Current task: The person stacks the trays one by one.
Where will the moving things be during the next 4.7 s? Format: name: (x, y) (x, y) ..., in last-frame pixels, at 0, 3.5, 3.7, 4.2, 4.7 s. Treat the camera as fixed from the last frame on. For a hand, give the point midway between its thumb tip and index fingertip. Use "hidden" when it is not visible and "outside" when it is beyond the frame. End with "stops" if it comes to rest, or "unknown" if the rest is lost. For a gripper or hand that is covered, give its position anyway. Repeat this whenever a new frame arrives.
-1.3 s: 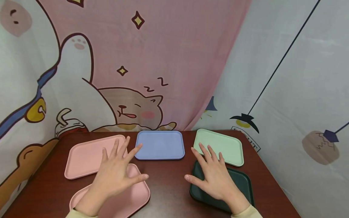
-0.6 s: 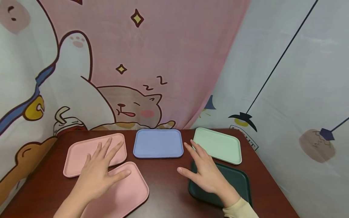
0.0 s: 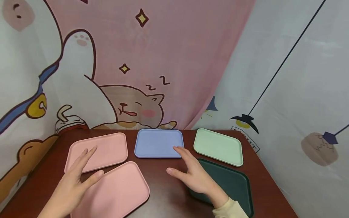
pink tray: (111, 192) (117, 186) (121, 185) (133, 180) (140, 176)
left hand: (103, 159) (84, 194) (87, 190) (97, 178) (105, 172)
right hand: (174, 158) (156, 171) (160, 170) (172, 166) (179, 166)

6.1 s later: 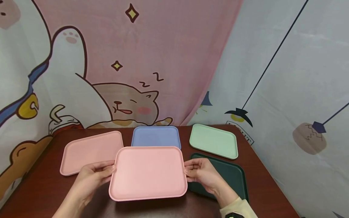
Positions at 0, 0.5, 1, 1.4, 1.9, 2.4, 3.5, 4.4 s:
pink tray: (148, 173) (151, 175) (153, 178) (153, 180) (153, 182) (154, 184) stops
left hand: (119, 166) (123, 170) (126, 173) (126, 175) (127, 177) (128, 179) (129, 164) (153, 149)
right hand: (186, 169) (187, 172) (188, 175) (187, 178) (187, 179) (189, 180) (203, 171) (240, 165)

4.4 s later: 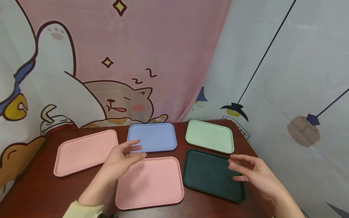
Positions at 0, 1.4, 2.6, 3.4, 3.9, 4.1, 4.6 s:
dark green tray: (214, 175) (214, 175) (218, 169) (207, 164) (195, 165) (190, 165) (178, 168)
left hand: (147, 147) (193, 153) (193, 152) (178, 150) (166, 152) (161, 153) (148, 157)
right hand: (235, 160) (253, 174) (253, 171) (244, 162) (233, 163) (228, 164) (216, 163)

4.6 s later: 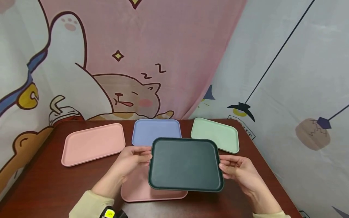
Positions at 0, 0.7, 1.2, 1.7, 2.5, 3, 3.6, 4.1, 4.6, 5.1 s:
dark green tray: (185, 164) (172, 169) (164, 171) (159, 174) (156, 175) stops
left hand: (155, 153) (142, 160) (135, 162) (131, 166) (129, 168) stops
right hand: (222, 162) (208, 164) (200, 167) (194, 170) (190, 170) (189, 171) stops

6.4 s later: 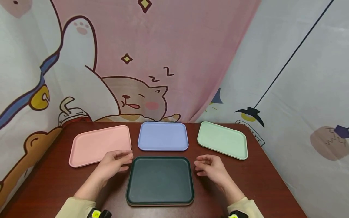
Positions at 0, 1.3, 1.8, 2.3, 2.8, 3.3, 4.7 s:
light blue tray: (163, 136) (164, 137) (163, 137) (163, 134) (163, 134) (163, 136) (164, 150)
left hand: (136, 154) (145, 131) (143, 131) (141, 131) (140, 130) (138, 131) (136, 143)
right hand: (200, 161) (191, 138) (190, 137) (192, 136) (194, 136) (195, 137) (199, 149)

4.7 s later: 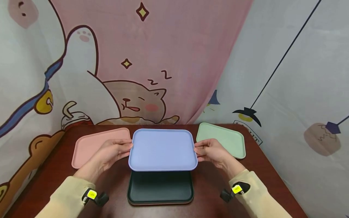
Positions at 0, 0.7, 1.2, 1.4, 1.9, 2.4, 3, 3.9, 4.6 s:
light blue tray: (163, 150) (163, 156) (164, 162) (163, 165) (162, 171) (162, 174) (161, 177) stops
left hand: (136, 144) (135, 150) (136, 157) (135, 159) (135, 165) (135, 168) (135, 172) stops
right hand: (197, 148) (199, 154) (199, 160) (199, 162) (198, 168) (197, 171) (195, 173) (194, 177) (194, 177)

